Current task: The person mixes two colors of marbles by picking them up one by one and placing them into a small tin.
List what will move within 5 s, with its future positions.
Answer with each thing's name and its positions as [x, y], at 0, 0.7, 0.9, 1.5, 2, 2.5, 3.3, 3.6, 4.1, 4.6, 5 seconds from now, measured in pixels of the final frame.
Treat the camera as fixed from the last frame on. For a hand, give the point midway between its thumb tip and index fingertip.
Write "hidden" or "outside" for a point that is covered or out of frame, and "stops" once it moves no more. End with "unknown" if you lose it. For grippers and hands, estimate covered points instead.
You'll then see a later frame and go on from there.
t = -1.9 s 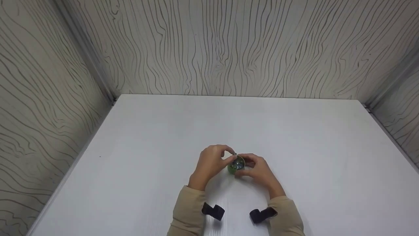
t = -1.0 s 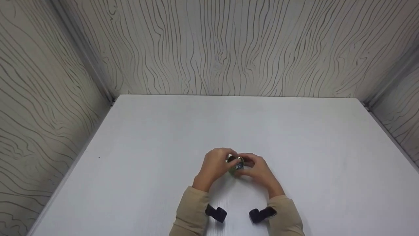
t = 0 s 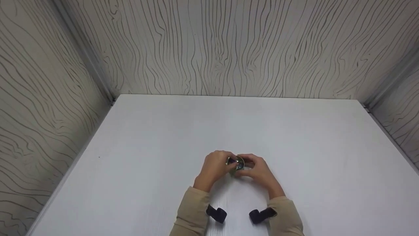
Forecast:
left hand: [242, 167] [240, 166] [237, 163] [230, 158] [226, 157] [222, 157] [217, 160] [217, 162] stops

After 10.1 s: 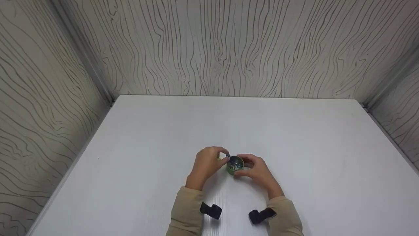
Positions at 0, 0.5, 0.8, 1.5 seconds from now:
blue glass marble: [228, 156] [232, 157] [233, 159] [235, 161]
left hand: [234, 162] [238, 163] [239, 165] [241, 166]

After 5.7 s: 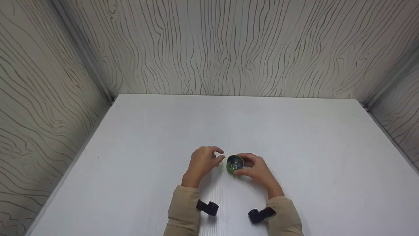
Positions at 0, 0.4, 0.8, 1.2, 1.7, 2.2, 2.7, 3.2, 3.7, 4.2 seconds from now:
left hand: [229, 161] [223, 160] [220, 163] [218, 167] [217, 170] stops

